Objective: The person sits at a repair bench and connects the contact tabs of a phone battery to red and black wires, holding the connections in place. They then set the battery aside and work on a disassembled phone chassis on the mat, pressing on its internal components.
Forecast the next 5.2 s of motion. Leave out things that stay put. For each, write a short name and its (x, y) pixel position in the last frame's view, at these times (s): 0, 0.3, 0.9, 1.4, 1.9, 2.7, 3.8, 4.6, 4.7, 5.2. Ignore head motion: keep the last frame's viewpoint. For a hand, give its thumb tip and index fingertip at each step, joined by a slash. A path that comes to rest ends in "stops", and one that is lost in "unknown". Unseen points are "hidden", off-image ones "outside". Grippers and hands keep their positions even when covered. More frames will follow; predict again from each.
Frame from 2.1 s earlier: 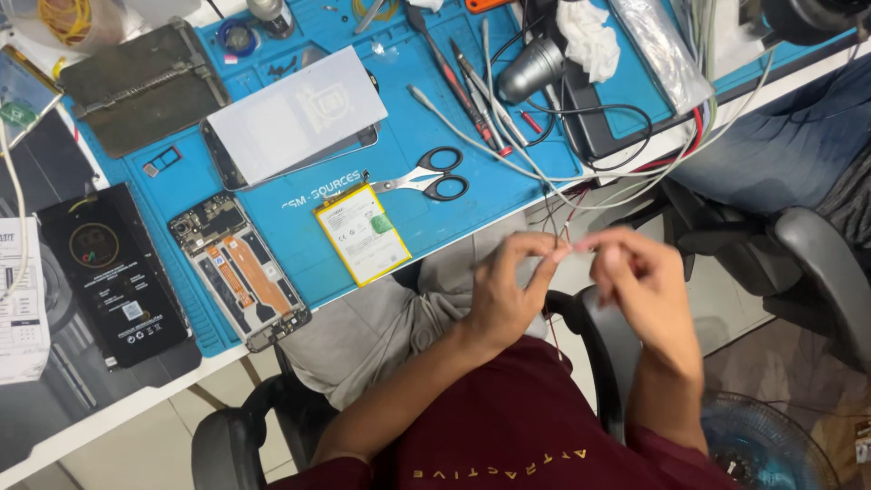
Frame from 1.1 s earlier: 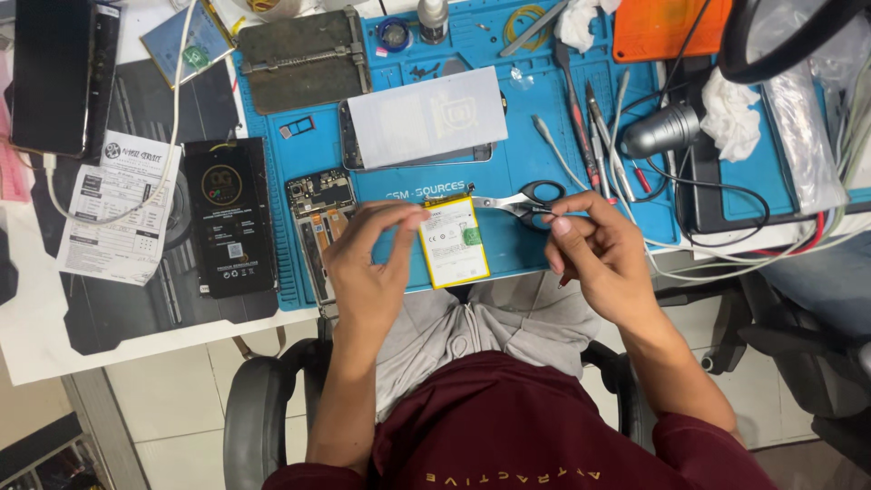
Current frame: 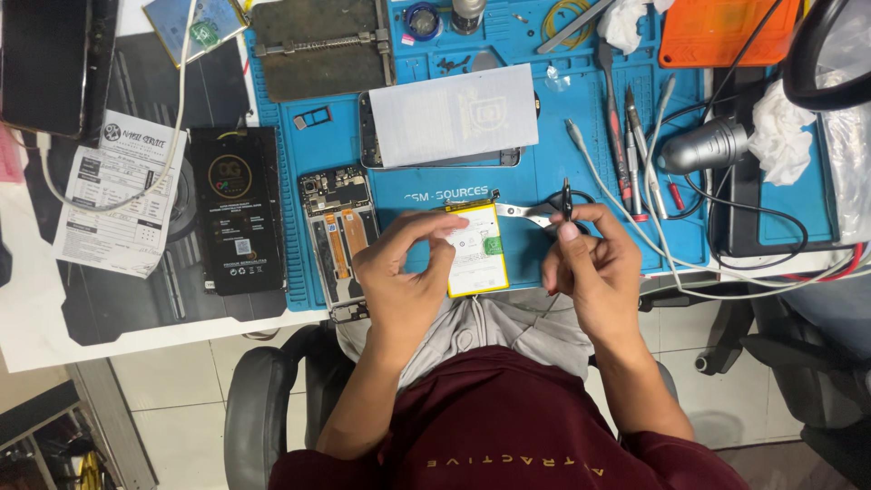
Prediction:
yellow-edged phone battery: (475, 250) (478, 248) (504, 270) (534, 283) (572, 318) (578, 340) (580, 327) stops
black clip wire: (566, 201) (571, 215) (595, 227) (599, 262) (614, 280) hidden hidden hidden hidden hidden
red clip wire: (555, 291) (559, 295) (589, 289) hidden hidden hidden hidden hidden hidden hidden
left hand: (441, 236)/(453, 219) (495, 246)/(454, 197) (516, 263)/(484, 215) (543, 307)/(577, 253) (577, 352)/(611, 305) (619, 383)/(544, 292) (616, 361)/(567, 281) stops
right hand: (567, 225)/(557, 224) (578, 232)/(561, 226) (610, 237)/(595, 226) (611, 267)/(601, 254) (624, 284)/(603, 275) (598, 367)/(591, 351) (591, 365)/(582, 344) (587, 368)/(568, 333) stops

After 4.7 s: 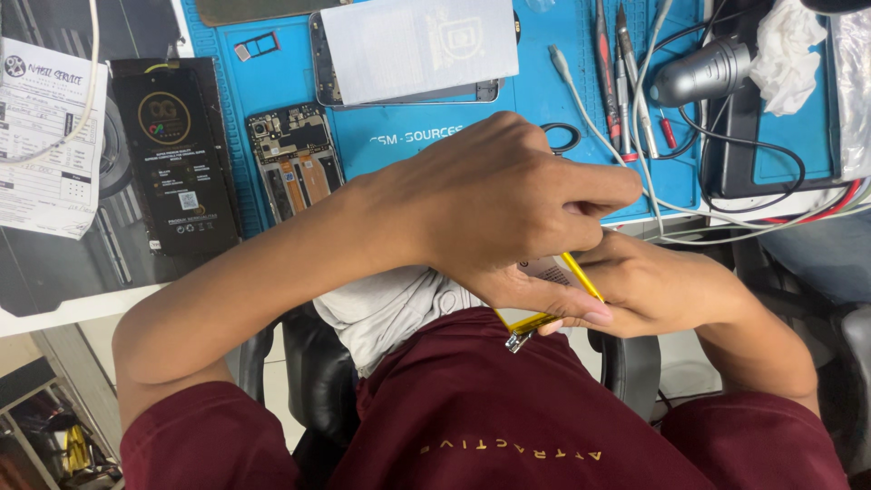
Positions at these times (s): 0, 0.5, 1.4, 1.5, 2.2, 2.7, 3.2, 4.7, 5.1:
yellow-edged phone battery: (544, 286) (542, 286) (544, 281) (543, 279) (531, 256) (564, 240) (763, 174) (755, 151) (755, 151)
black clip wire: hidden hidden hidden hidden (553, 300) (611, 289) (787, 223) (742, 214) (730, 214)
red clip wire: hidden hidden hidden hidden hidden hidden hidden (717, 261) (697, 266)
small grey lamp with black cord: (701, 72) (701, 72) (701, 72) (701, 72) (701, 72) (701, 72) hidden (708, 86) (669, 84)
left hand: (588, 328)/(536, 242) (586, 328)/(535, 243) (586, 320)/(535, 238) (574, 315)/(551, 240) (582, 266)/(517, 217) (628, 241)/(558, 206) (853, 199)/(785, 137) (636, 204)/(680, 218) (631, 134)/(727, 109)
right hand: (563, 335)/(547, 300) (561, 335)/(544, 297) (557, 341)/(568, 309) (558, 340)/(572, 308) (556, 307)/(570, 260) (607, 271)/(615, 263) (747, 216)/(771, 206) (755, 197)/(733, 193) (743, 202)/(717, 201)

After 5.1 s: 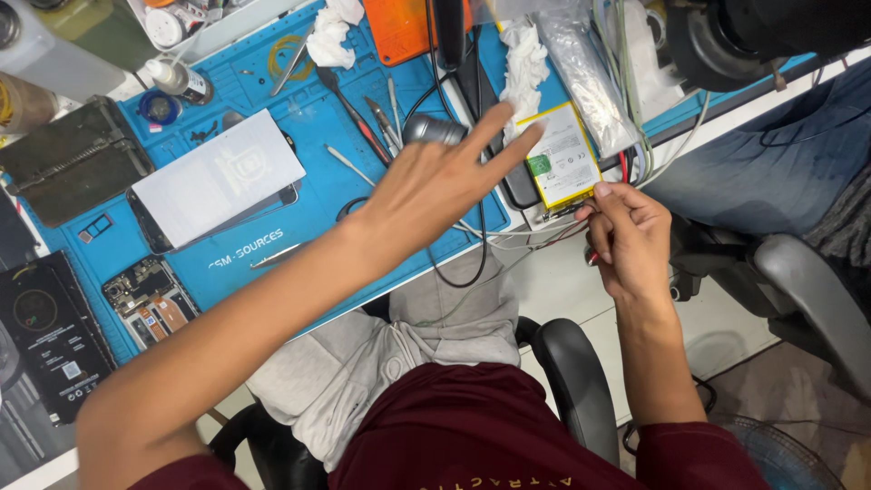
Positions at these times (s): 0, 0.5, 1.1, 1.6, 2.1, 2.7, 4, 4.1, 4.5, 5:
red clip wire: (593, 257) (598, 251) (603, 256) (614, 262) (564, 291) (557, 278) (537, 232) stops
crumpled white tissue: (523, 71) (546, 55) (520, 50) (494, 46) stops
left hand: (456, 172)/(516, 126) (510, 94)/(522, 69) (476, 60)/(496, 3) (507, 239)/(526, 195) (569, 309)/(559, 287) (565, 283)/(559, 283) (531, 244)/(531, 228) stops
right hand: (604, 187)/(586, 192) (611, 181)/(592, 191) (615, 184)/(598, 192) (637, 213)/(637, 205) (589, 297)/(608, 270) (590, 289)/(611, 268) (566, 221)/(584, 211) (565, 220)/(586, 206) (567, 211)/(570, 216) (567, 212)/(566, 213)

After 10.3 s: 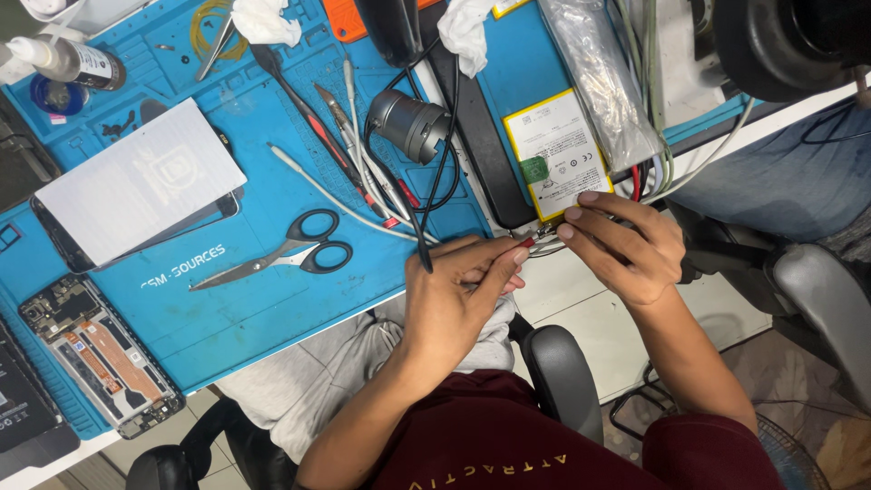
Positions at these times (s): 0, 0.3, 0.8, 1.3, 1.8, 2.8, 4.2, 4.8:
red clip wire: (527, 242) (519, 251) (522, 262) (521, 257) (518, 244) (514, 251) (521, 240) (521, 240)
left hand: (522, 256)/(525, 245) (518, 264)/(516, 248) (515, 270)/(521, 256) (516, 277)/(513, 253) (498, 262)/(509, 236) (516, 261)/(518, 245) (517, 250)/(522, 235) (516, 249)/(522, 233)

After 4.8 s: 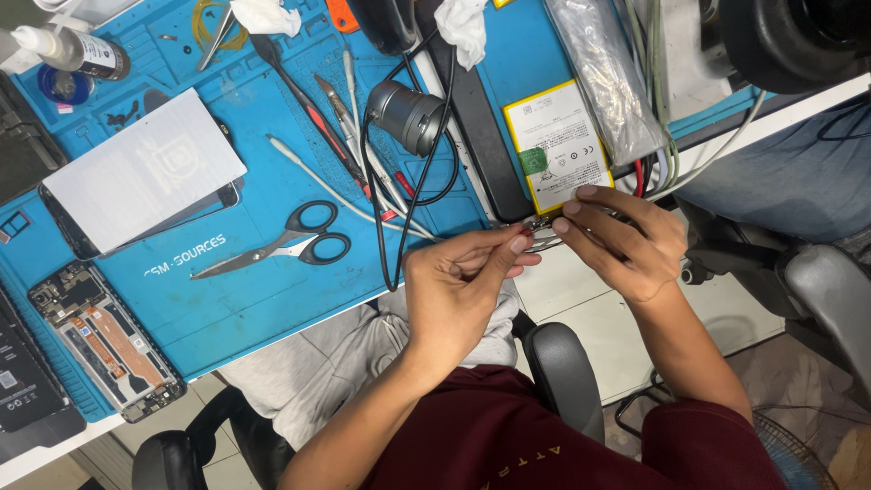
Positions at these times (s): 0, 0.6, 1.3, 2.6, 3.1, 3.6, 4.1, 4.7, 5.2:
red clip wire: (524, 234) (524, 234) (522, 236) (514, 243) stops
left hand: (518, 243)/(525, 227) (519, 243)/(526, 229) (521, 243)/(524, 229) (517, 259)/(498, 219) (507, 269)/(475, 227) (504, 280)/(477, 237) (527, 254)/(511, 235) (531, 247)/(519, 240) (531, 248)/(520, 242)
right hand: (555, 220)/(556, 220) (554, 220)/(555, 221) (555, 223)/(557, 222) (556, 219)/(561, 221) (557, 221)/(587, 223) (618, 232)/(648, 228) (560, 248)/(537, 248) (556, 235)/(538, 246) (556, 232)/(541, 245)

